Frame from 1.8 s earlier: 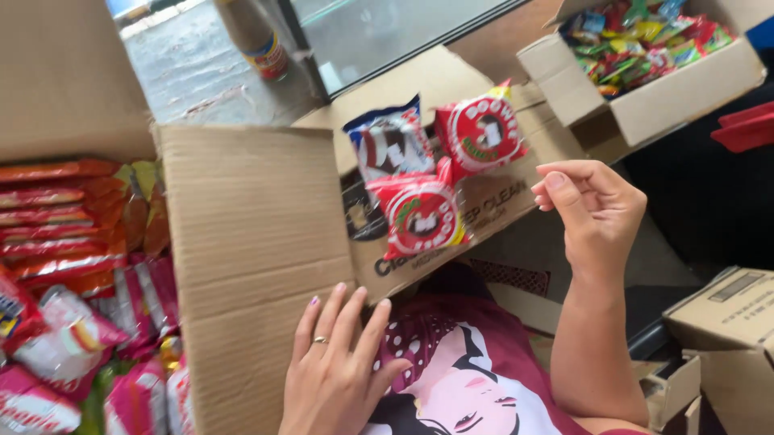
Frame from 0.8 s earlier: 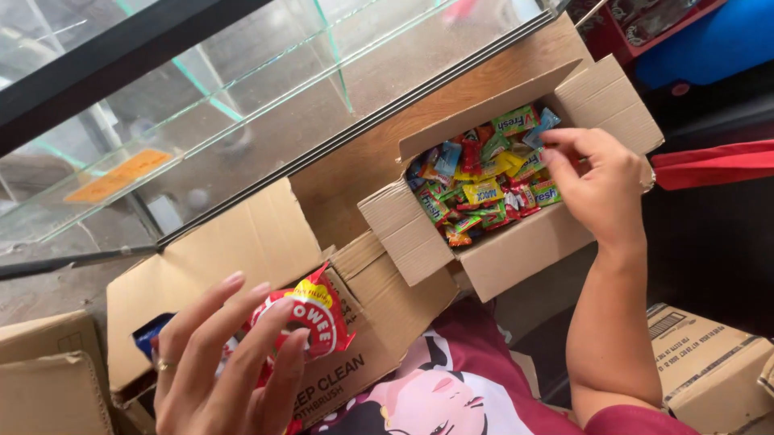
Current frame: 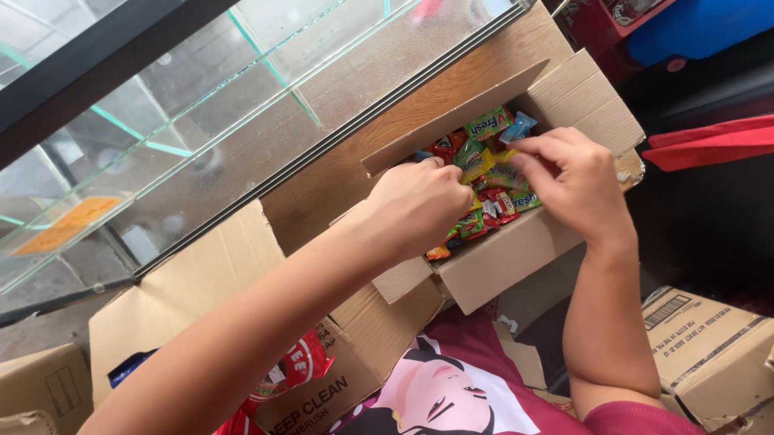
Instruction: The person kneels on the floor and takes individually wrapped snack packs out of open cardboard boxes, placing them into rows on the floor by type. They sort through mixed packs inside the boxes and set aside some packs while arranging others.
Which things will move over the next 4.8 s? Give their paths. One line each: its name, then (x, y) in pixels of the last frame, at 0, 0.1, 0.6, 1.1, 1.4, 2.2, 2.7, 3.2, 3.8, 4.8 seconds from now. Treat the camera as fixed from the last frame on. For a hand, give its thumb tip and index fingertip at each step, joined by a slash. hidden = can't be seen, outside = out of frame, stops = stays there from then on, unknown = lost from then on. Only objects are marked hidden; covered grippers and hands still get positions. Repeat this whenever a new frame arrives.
red Doowee donut pack: (239, 424) (239, 424) (239, 424) (239, 424) (239, 424) (239, 424) (257, 409) (314, 340) (369, 236) (367, 212)
red Doowee donut pack: (294, 362) (294, 362) (294, 362) (294, 362) (294, 362) (294, 362) (300, 336) (329, 286) (379, 212) (319, 219)
blue Whoopie pack: (131, 367) (131, 367) (131, 367) (131, 367) (131, 367) (131, 367) (131, 367) (257, 292) (330, 207) (319, 196)
Colgate cardboard box of candies: (254, 332) (254, 332) (254, 332) (254, 332) (254, 332) (254, 332) (254, 332) (254, 332) (254, 332) (308, 309)
yellow wrapped candy: (472, 199) (470, 199) (435, 142) (411, 147) (421, 150) hidden hidden hidden hidden hidden
yellow wrapped candy: (505, 157) (513, 153) (519, 143) (519, 143) (519, 143) (519, 143) (519, 143) (519, 143) (519, 143) hidden
left hand: (445, 213)/(444, 210) (443, 211)/(444, 207) (442, 156)/(438, 134) (422, 160)/(427, 134) (426, 167)/(434, 124) outside/(143, 412) outside/(172, 434) (329, 384)/(233, 360) (352, 221)/(278, 206) outside/(338, 427)
right hand: (518, 158)/(519, 143) (529, 149)/(531, 138) (497, 159)/(492, 144) (484, 139)/(475, 120) (511, 99)/(507, 75) (504, 173)/(499, 165) (293, 411)/(217, 382) (320, 350)/(262, 315) (380, 223)/(355, 194) (326, 220)/(324, 217)

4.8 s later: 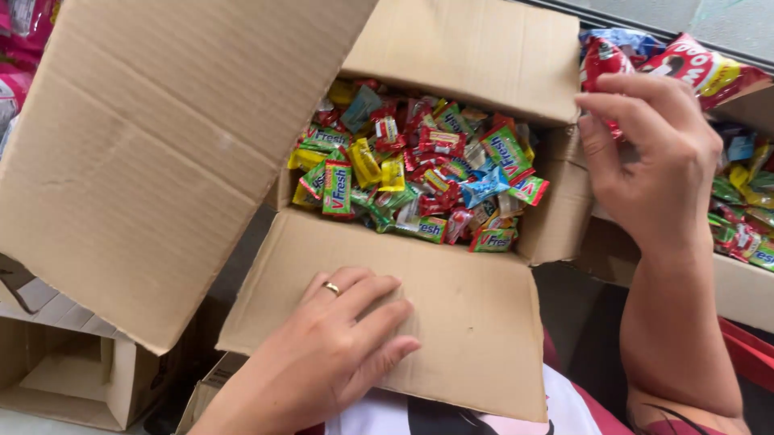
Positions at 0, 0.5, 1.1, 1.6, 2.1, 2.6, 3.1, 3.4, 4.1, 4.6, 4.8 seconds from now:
Colgate cardboard box of candies: (423, 169) (435, 174) (455, 196) stops
large Uni-Love cardboard box: (133, 133) (133, 133) (133, 133) (133, 133) (133, 133) (166, 214) (153, 175) (144, 177) stops
left hand: (410, 350)/(401, 316) (407, 303)/(438, 280) (355, 199)/(342, 153) (468, 236)/(434, 165) (502, 271)/(481, 196) (209, 261)/(211, 231) outside/(11, 176) (30, 204)/(55, 188) (348, 212)/(349, 192) (447, 277)/(445, 242) (485, 287)/(499, 232)
right hand: (584, 112)/(587, 106) (489, 201)/(507, 147) (462, 266)/(446, 246) (514, 205)/(521, 203) (507, 158)/(500, 158) (328, 248)/(332, 240) (349, 264)/(347, 253) (375, 255)/(369, 250) (391, 256)/(382, 248) (562, 239)/(558, 228) (534, 249)/(554, 225)

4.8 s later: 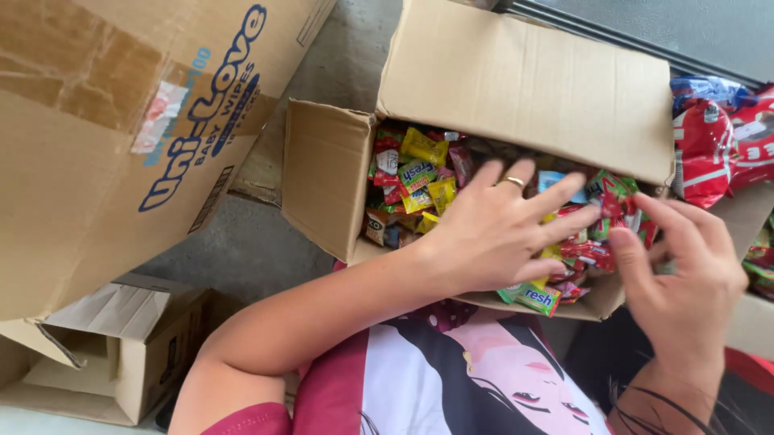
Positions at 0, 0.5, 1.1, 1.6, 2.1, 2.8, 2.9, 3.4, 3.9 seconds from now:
pale green Maxx candy: hidden hidden hidden hidden hidden (678, 158) (671, 156) (726, 168) (637, 170)
pale green Maxx candy: hidden hidden hidden hidden hidden hidden hidden (750, 199) (659, 191)
pale green Maxx candy: hidden hidden hidden hidden hidden hidden hidden (623, 168) (603, 200)
left hand: (562, 264)/(591, 207) (504, 246)/(516, 202) (669, 213)/(671, 191) (612, 233)/(601, 205) (599, 236)/(585, 206) (592, 232)/(615, 195) (593, 231)/(617, 194) (589, 182)/(609, 168) (587, 182)/(598, 168)
right hand: (617, 227)/(644, 203) (511, 240)/(527, 191) outside (730, 218)/(728, 201) (619, 188)/(616, 186) (685, 164)/(695, 149) (681, 167)/(689, 150) (772, 162)/(764, 164) (711, 135)/(640, 127)

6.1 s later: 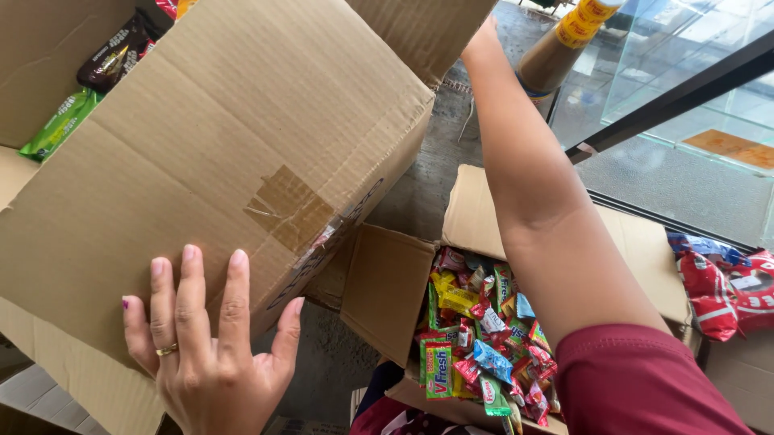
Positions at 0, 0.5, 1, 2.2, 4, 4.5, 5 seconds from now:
large Uni-Love cardboard box: (206, 151) (194, 153) (191, 158) (191, 158) (326, 182) (316, 195) (294, 210)
left hand: (295, 296)/(240, 257) (305, 302)/(249, 260) (326, 339)/(277, 294) (571, 431)/(579, 410) outside outside outside

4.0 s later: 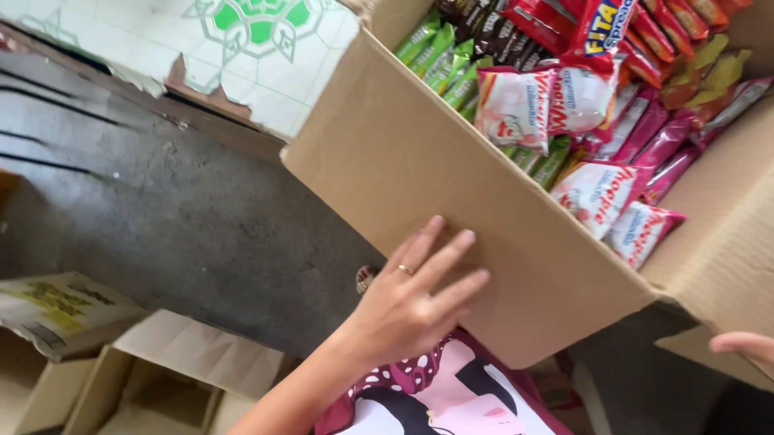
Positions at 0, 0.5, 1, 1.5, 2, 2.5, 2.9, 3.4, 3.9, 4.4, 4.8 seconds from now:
large Uni-Love cardboard box: (568, 139) (546, 155) (574, 156) (547, 95) stops
pink Whoopie pack: (514, 109) (514, 109) (514, 109) (528, 114) (517, 117) outside outside outside outside outside outside
left hand: (463, 308)/(483, 275) (380, 262)/(400, 234) (339, 220)/(354, 197) (253, 176)/(264, 127) (351, 146)/(377, 37) (302, 73)/outside outside (233, 5)/outside outside (223, 2)/outside outside

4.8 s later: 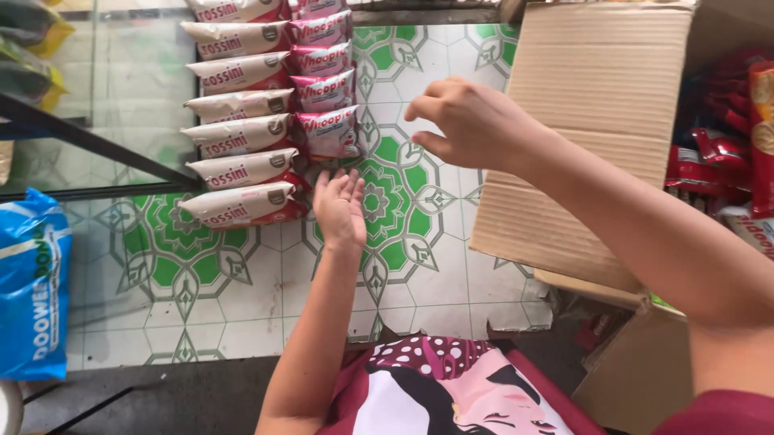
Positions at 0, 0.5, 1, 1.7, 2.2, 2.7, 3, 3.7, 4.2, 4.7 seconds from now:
pink Whoopie pack: (329, 133) (342, 137) (343, 134) (325, 102) stops
pink Whoopie pack: (769, 205) (769, 205) (769, 205) (769, 205) (769, 205) (769, 205) (772, 194) outside (480, 169) (320, 145)
left hand: (342, 179)/(326, 166) (345, 179)/(335, 159) (347, 169)/(339, 148) (364, 174)/(336, 154) (602, 245)/(607, 182) (725, 365)/outside (727, 352)/outside (675, 299)/(694, 257) (463, 205)/(443, 142) (313, 169)/(310, 153)
right hand: (416, 139)/(413, 119) (357, 147)/(354, 112) (360, 142)/(354, 115) (382, 128)/(378, 98) (739, 104)/(749, 95) outside outside outside (495, 190)/(480, 111) (324, 157)/(310, 118)

